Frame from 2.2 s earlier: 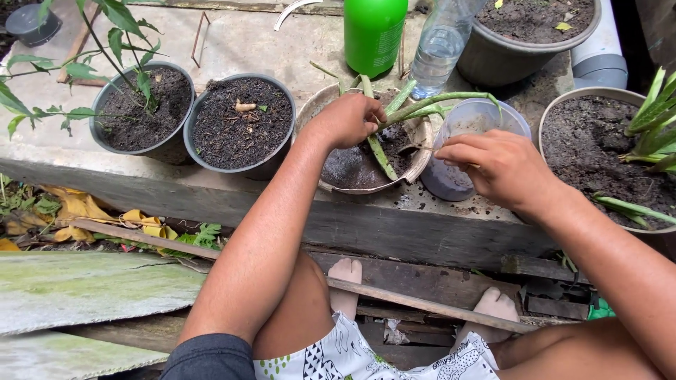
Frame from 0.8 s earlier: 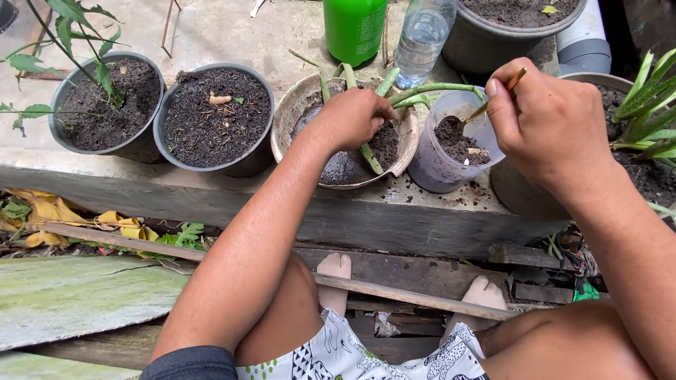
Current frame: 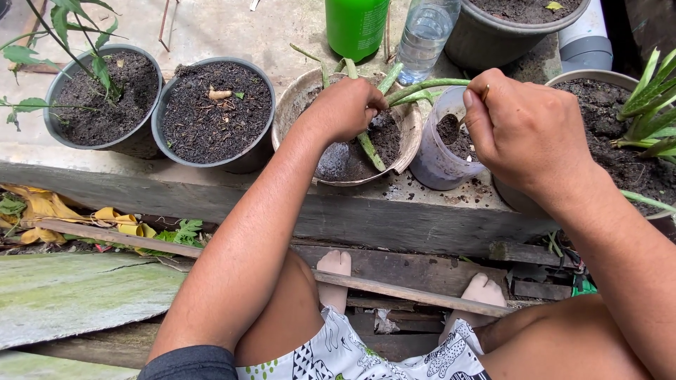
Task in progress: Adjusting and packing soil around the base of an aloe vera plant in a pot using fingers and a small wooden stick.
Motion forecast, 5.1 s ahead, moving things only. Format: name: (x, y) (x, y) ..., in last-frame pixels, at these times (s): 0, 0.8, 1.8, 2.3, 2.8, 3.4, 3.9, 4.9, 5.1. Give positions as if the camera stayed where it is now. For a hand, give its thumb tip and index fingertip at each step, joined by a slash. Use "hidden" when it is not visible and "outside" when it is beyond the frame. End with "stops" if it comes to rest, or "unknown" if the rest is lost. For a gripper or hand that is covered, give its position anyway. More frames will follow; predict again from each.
long-handled brown spoon: (471, 110) (470, 116) (481, 136) (493, 143) (512, 118) (483, 147) (490, 149) (539, 114) (546, 109)
small aloe vera plant: (378, 104) (379, 105) (358, 115) (358, 115) (358, 115) (358, 115) (358, 115) (363, 98) (383, 100)
left hand: (373, 115)/(387, 108) (374, 116)/(389, 109) (439, 146)/(434, 127) (447, 150)/(434, 122) (446, 149)/(435, 121) (446, 150)/(434, 122) (446, 150)/(434, 122) (434, 130)/(436, 117) (415, 118)/(414, 106)
right hand: (472, 94)/(479, 95) (471, 106)/(476, 105) (483, 132)/(485, 138) (499, 136)/(501, 141) (534, 113)/(524, 112) (488, 137)/(500, 143) (491, 141)/(504, 147) (566, 92)/(545, 107) (583, 80)/(559, 99)

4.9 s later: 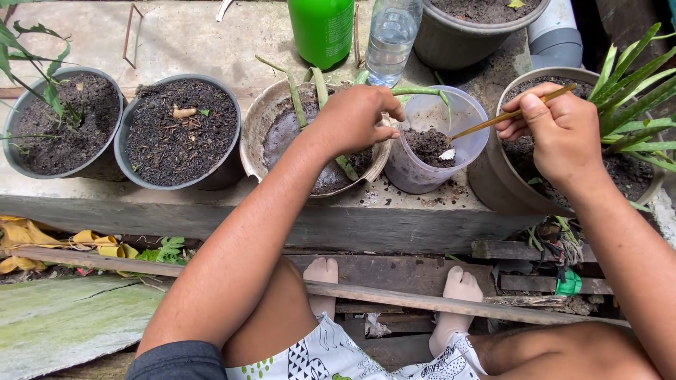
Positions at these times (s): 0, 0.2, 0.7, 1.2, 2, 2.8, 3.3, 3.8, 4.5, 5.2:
long-handled brown spoon: (502, 117) (509, 112) (399, 125) (386, 134) (378, 132) (390, 128) (382, 127) (381, 129) (387, 128) (372, 131)
small aloe vera plant: (330, 109) (349, 110) (330, 122) stops
left hand: (401, 138)/(403, 124) (380, 128)/(379, 115) (338, 117)/(337, 103) (337, 119)/(337, 106) (336, 128)/(336, 117) (331, 135)/(334, 126) (330, 137)/(333, 126) (331, 138)/(333, 126) (330, 139)/(333, 127) (326, 137)/(330, 125)
right hand: (526, 95)/(507, 110) (541, 82)/(520, 101) (416, 124)/(408, 121) (424, 129)/(403, 136) (403, 138)/(387, 136) (406, 114)/(396, 122) (396, 114)/(388, 122) (396, 113)/(384, 123) (409, 110)/(401, 120) (383, 116)/(379, 124)

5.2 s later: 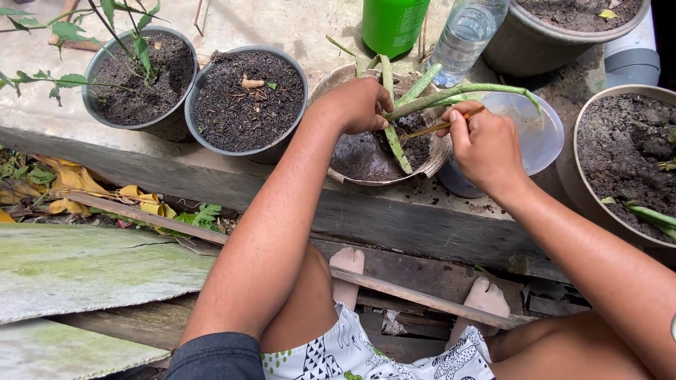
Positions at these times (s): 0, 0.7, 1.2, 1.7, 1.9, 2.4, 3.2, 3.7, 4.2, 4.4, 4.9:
long-handled brown spoon: (435, 127) (436, 131) (437, 154) (422, 154) (426, 143) (417, 144) (424, 137) (417, 128) (423, 124) (421, 126) (432, 133)
small aloe vera plant: (392, 115) (395, 112) (397, 112) (388, 113) (402, 105) (395, 114) (385, 113) (398, 107) (408, 105) (405, 107) (388, 115)
left hand: (384, 127)/(389, 116) (389, 128)/(394, 117) (389, 141)/(395, 136) (385, 113)/(390, 107) (407, 97)/(413, 95) (402, 102)/(408, 101) (386, 96)/(398, 88) (397, 101)/(405, 100) (406, 110)/(412, 109) (403, 107)/(407, 107) (381, 105)/(391, 102)
right hand: (451, 114)/(444, 120) (454, 121)/(445, 125) (464, 160)/(455, 154) (449, 164)/(439, 161) (452, 152)/(446, 152) (440, 151)/(439, 152) (432, 136)/(426, 139) (438, 132)/(429, 131) (452, 134)/(450, 140) (449, 137)/(451, 148) (476, 147)/(439, 134)

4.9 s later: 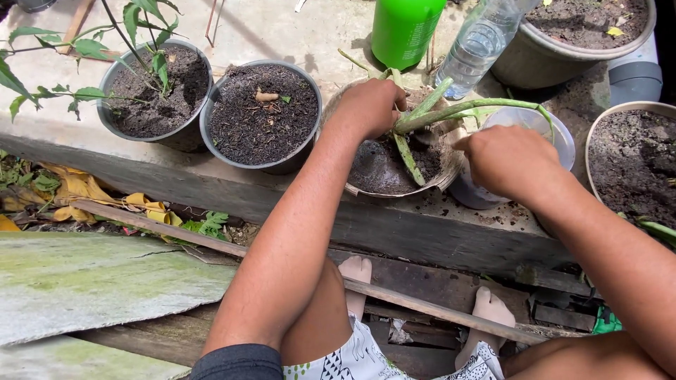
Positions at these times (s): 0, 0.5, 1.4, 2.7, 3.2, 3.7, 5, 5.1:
long-handled brown spoon: (446, 146) (433, 154) (445, 148) (429, 157) (436, 165) (424, 166) (439, 157) (438, 156)
left hand: (394, 117)/(403, 114) (402, 122)/(405, 119) (389, 121)/(402, 117) (383, 124)/(395, 123) (381, 121)/(391, 120) (384, 121)/(389, 118) (383, 124)/(392, 121) (384, 123)/(394, 120)
right hand: (491, 161)/(452, 147) (458, 163)/(454, 170) (477, 151)/(451, 150) (455, 158)/(438, 159) (469, 163)/(444, 164) (453, 164)/(443, 171) (482, 167)/(478, 173) (479, 171)/(474, 174)

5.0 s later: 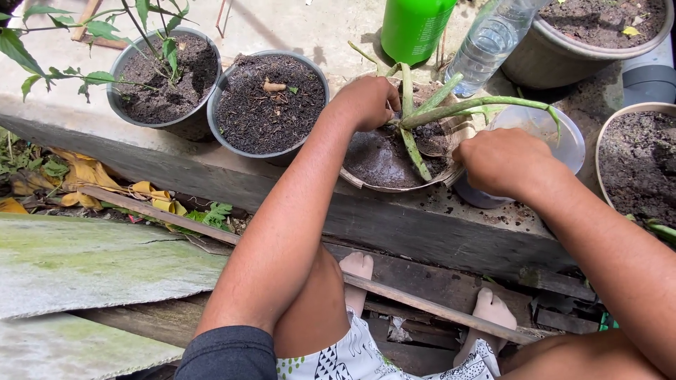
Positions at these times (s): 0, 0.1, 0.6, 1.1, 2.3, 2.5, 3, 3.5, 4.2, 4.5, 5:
long-handled brown spoon: (446, 153) (445, 153) (448, 169) (458, 158) (434, 153) (434, 151) (450, 142) (433, 144) (438, 137) (451, 152) (451, 142)
right hand: (489, 164)/(485, 170) (486, 168)/(481, 172) (479, 178)/(471, 180) (483, 161)/(468, 158) (461, 159)/(452, 166) (459, 156)/(452, 166) (483, 148)/(481, 157) (458, 156)/(455, 165) (458, 147)/(457, 154) (481, 153)/(476, 159) (464, 134)/(465, 144)

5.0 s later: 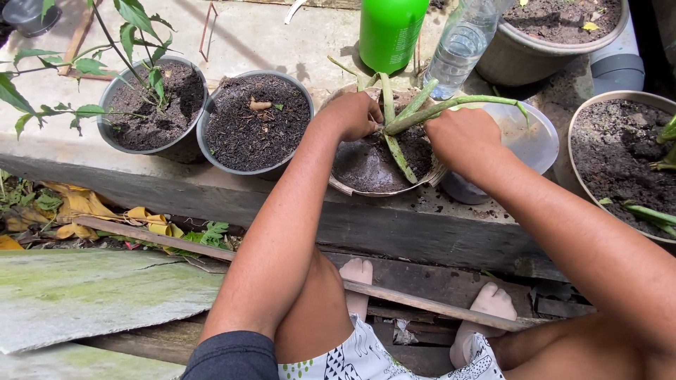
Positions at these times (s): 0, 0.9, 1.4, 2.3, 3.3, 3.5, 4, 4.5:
long-handled brown spoon: (433, 143) (430, 125) (425, 125) (424, 121) (422, 134) (430, 134) (423, 140) (414, 141)
right hand: (445, 135)/(447, 144) (462, 130)/(462, 137) (456, 124)/(453, 132) (451, 127)/(454, 138) (450, 138)/(453, 145) (453, 134)/(459, 141) (451, 144)/(449, 146) (441, 147)/(440, 157)

